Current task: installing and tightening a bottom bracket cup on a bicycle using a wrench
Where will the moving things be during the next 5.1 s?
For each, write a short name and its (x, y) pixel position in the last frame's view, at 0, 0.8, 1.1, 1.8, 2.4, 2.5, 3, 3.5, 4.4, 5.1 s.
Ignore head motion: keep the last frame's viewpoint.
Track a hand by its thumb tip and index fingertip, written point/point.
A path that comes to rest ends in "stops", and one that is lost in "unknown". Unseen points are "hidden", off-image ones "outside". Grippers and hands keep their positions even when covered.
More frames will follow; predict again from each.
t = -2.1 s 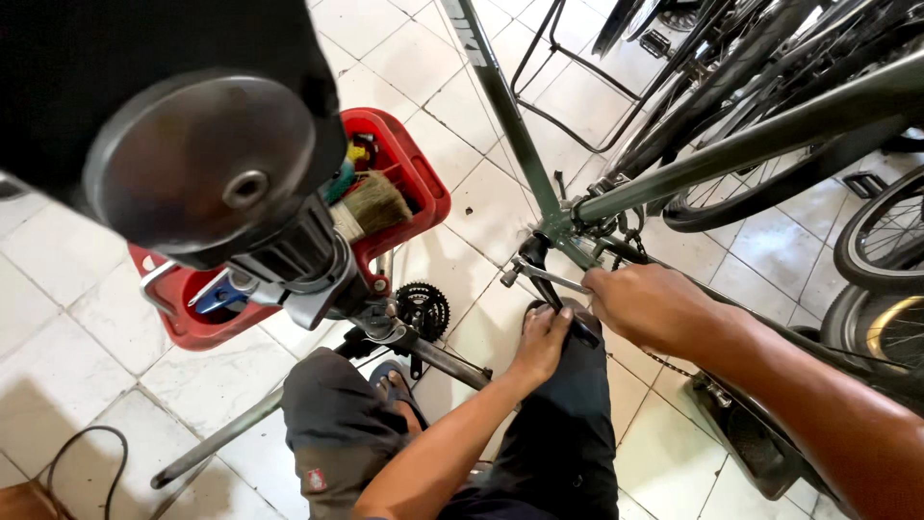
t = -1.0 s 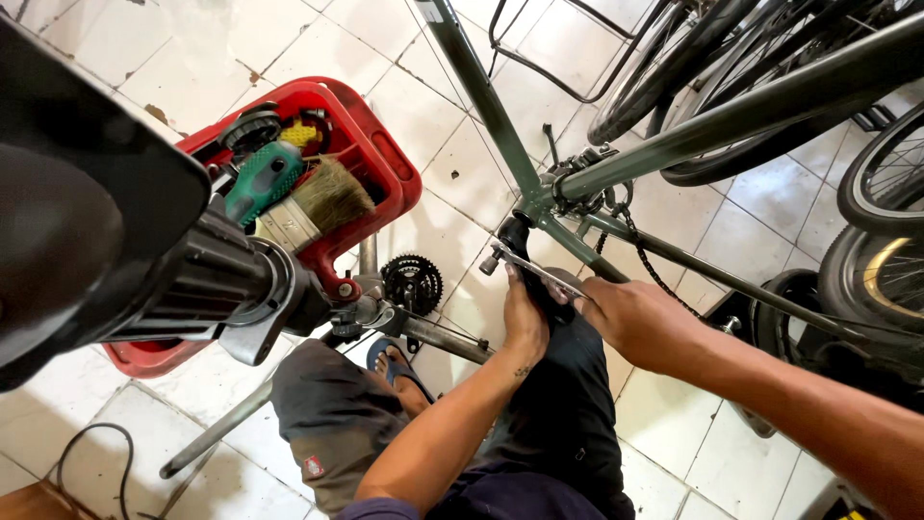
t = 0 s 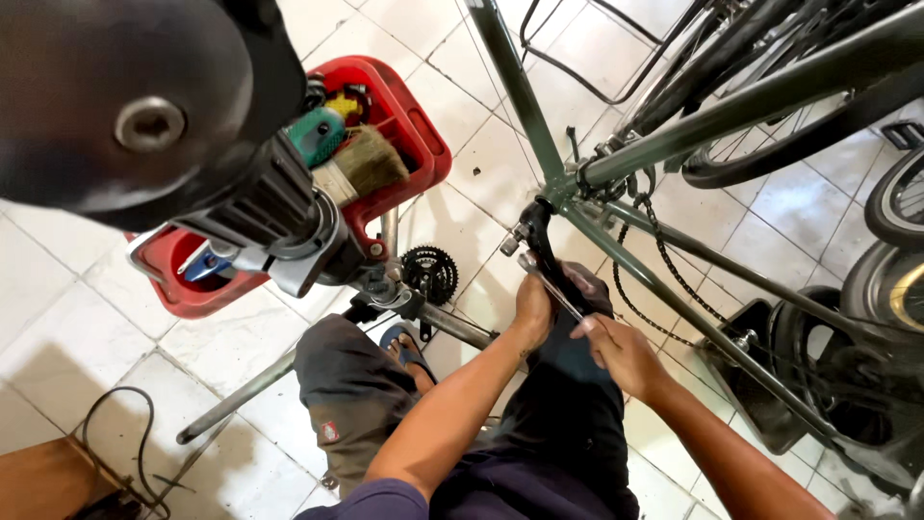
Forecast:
silver open-end wrench: (562, 299) (564, 269) (562, 271) (549, 274) (605, 312) (620, 307) (640, 231) (509, 152) (497, 183) (501, 179)
black crank arm: (546, 257) (540, 250) (537, 256) (540, 253) (548, 249) (551, 252) (552, 253) (550, 253) (546, 254) (566, 257)
metal crank puller tool: (513, 243) (512, 243) (514, 246) (510, 246) (515, 241) (515, 241) (515, 241) (514, 240) (514, 240) (532, 246)
left hand: (562, 244)/(584, 259) (534, 257)/(565, 270) (525, 271)/(556, 271) (580, 281)/(577, 275) (564, 289)/(576, 273) (562, 287)/(569, 274) (579, 284)/(559, 292) (577, 285)/(561, 288) (582, 285)/(562, 286) (814, 291)/(795, 263)
right hand: (592, 320)/(579, 339) (595, 302)/(603, 300) (588, 305)/(595, 321) (570, 305)/(563, 308) (639, 343)/(641, 340) (655, 340)/(654, 337) (688, 249)/(709, 229) (493, 70)/(483, 58) (447, 100)/(433, 99) (436, 86)/(430, 105)

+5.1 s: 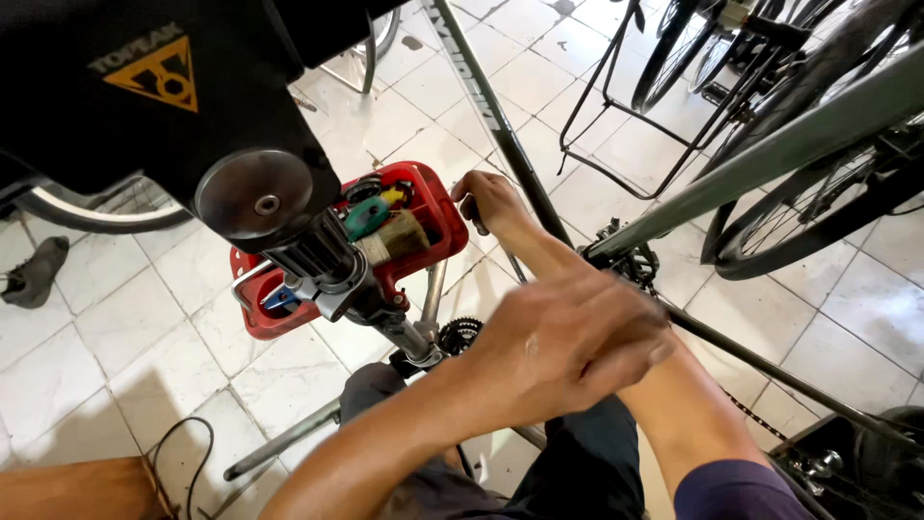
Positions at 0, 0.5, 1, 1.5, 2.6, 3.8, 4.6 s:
silver open-end wrench: (510, 259) (507, 261) (526, 283) hidden hidden hidden (581, 343)
metal crank puller tool: (528, 314) (531, 317) (559, 306) (559, 306) (559, 306) (529, 313) (525, 319)
left hand: (664, 339)/(660, 319) (675, 421)/(659, 407) outside (850, 173)/(833, 183) (563, 311)/(563, 320) (598, 344)/(593, 349) (589, 334)/(582, 356)
right hand: (462, 186)/(454, 200) (464, 185)/(461, 209) (468, 169)/(474, 205) (461, 185)/(457, 208) (459, 176)/(455, 207) (493, 189)/(485, 221) (669, 401)/(634, 407)

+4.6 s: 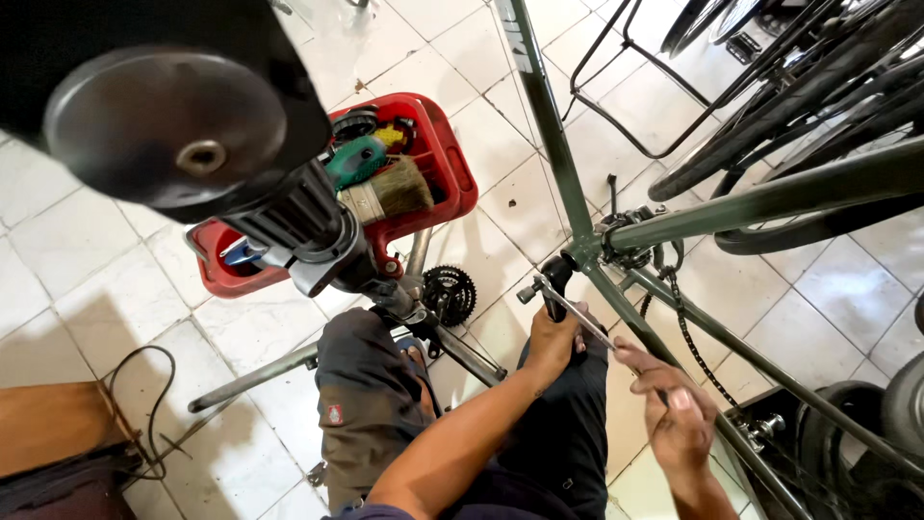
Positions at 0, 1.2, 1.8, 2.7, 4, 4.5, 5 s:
silver open-end wrench: (585, 321) (564, 334) (580, 360) (566, 330) (553, 251) (547, 213) (544, 209)
left hand: (585, 303)/(574, 325) (551, 295)/(592, 318) (564, 304)/(592, 324) (544, 300)/(581, 324) (593, 327)/(588, 334) (542, 298)/(528, 289) (533, 292)/(523, 290)
right hand: (674, 393)/(634, 393) (570, 363)/(578, 374) (601, 409)/(605, 393) (583, 364)/(589, 384) (597, 219)/(600, 236) (511, 172)/(544, 170) (494, 146)/(527, 151)

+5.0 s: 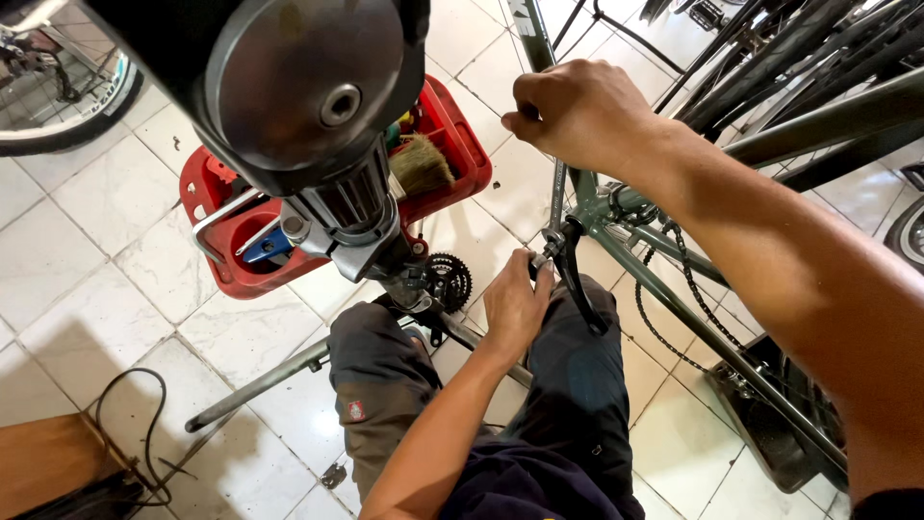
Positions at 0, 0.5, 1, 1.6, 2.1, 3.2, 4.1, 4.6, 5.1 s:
silver open-end wrench: (559, 179) (553, 181) (530, 176) (540, 196) hidden (618, 280) (594, 293) (603, 324) (605, 301)
black crank arm: (575, 283) (575, 283) (570, 266) (567, 272) (557, 282) (567, 279) (565, 267) (563, 265) (565, 272)
left hand: (547, 266)/(535, 265) (513, 252)/(545, 282) (601, 280)/(591, 277) (594, 282)/(589, 284) (574, 269)/(574, 275) (599, 281)/(587, 291) (569, 283)/(575, 291) (564, 292)/(568, 281) (570, 285)/(585, 300)
right hand: (505, 119)/(537, 123) (533, 86)/(526, 120) (488, 86)/(492, 114) (499, 99)/(493, 139) (524, 110)/(511, 152) (663, 298)/(683, 317) (623, 323)/(630, 335) (637, 355)/(637, 375) (645, 340)/(642, 330)

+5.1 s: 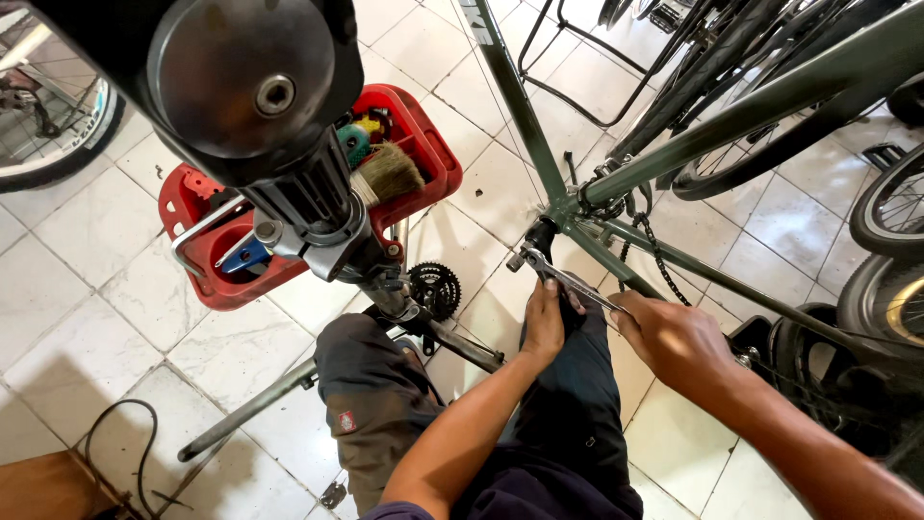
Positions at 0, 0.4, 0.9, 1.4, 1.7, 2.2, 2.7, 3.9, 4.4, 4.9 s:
silver open-end wrench: (582, 287) (579, 281) (572, 284) (571, 283) (578, 285) (575, 284) (565, 291) (584, 325) (589, 296) (580, 244)
left hand: (551, 278)/(567, 292) (553, 277)/(570, 291) (560, 281)/(570, 276) (561, 278)/(576, 287) (555, 277)/(572, 293) (552, 277)/(555, 279) (542, 284)/(557, 288) (534, 282)/(565, 284) (572, 290)/(571, 293) (562, 287)/(557, 288)
right hand: (621, 321)/(619, 313) (620, 311)/(621, 313) (616, 314)/(607, 308) (607, 313)/(608, 305) (624, 315)/(630, 317) (609, 311)/(606, 323) (593, 325)/(595, 331) (594, 353)/(597, 349) (622, 319)/(626, 311) (620, 254)/(626, 247)

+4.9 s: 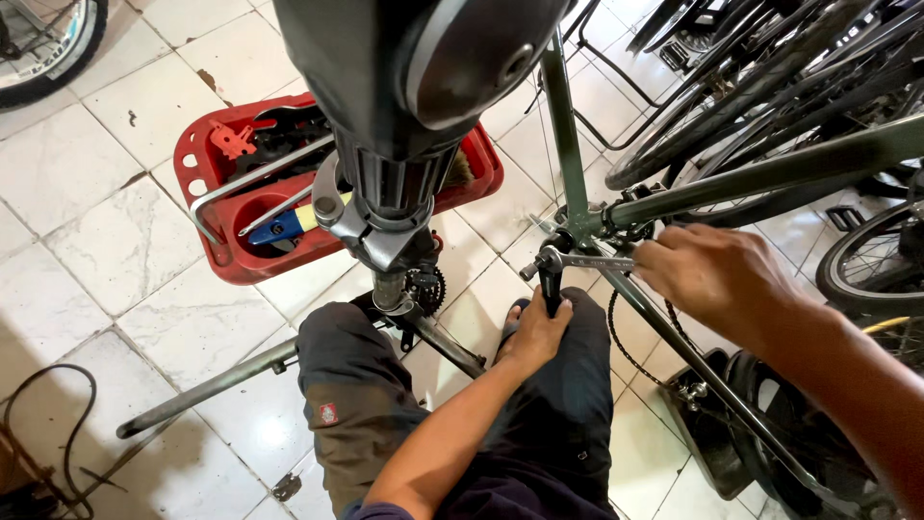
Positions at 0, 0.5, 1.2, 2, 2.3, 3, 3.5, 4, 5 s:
silver open-end wrench: (606, 263) (587, 235) (544, 180) (560, 196) (564, 211) (608, 308) (577, 292) (571, 311) (603, 309)
black crank arm: (552, 287) (529, 284) (559, 284) (539, 272) (532, 272) (534, 270) (537, 273) (539, 269) (549, 280)
left hand: (567, 301)/(559, 301) (548, 289)/(531, 286) (589, 303)/(570, 308) (583, 343)/(552, 327) (572, 346)/(551, 324) (571, 350)/(551, 333) (579, 332)/(575, 323) (572, 335)/(559, 320) (591, 351)/(569, 330)
right hand: (646, 279)/(652, 272) (626, 213)/(636, 221) (490, 124)/(501, 149) (549, 92)/(539, 123) (547, 93)/(537, 130) (662, 377)/(619, 372) (618, 339)/(609, 322) (589, 348)/(590, 344) (642, 349)/(644, 348)

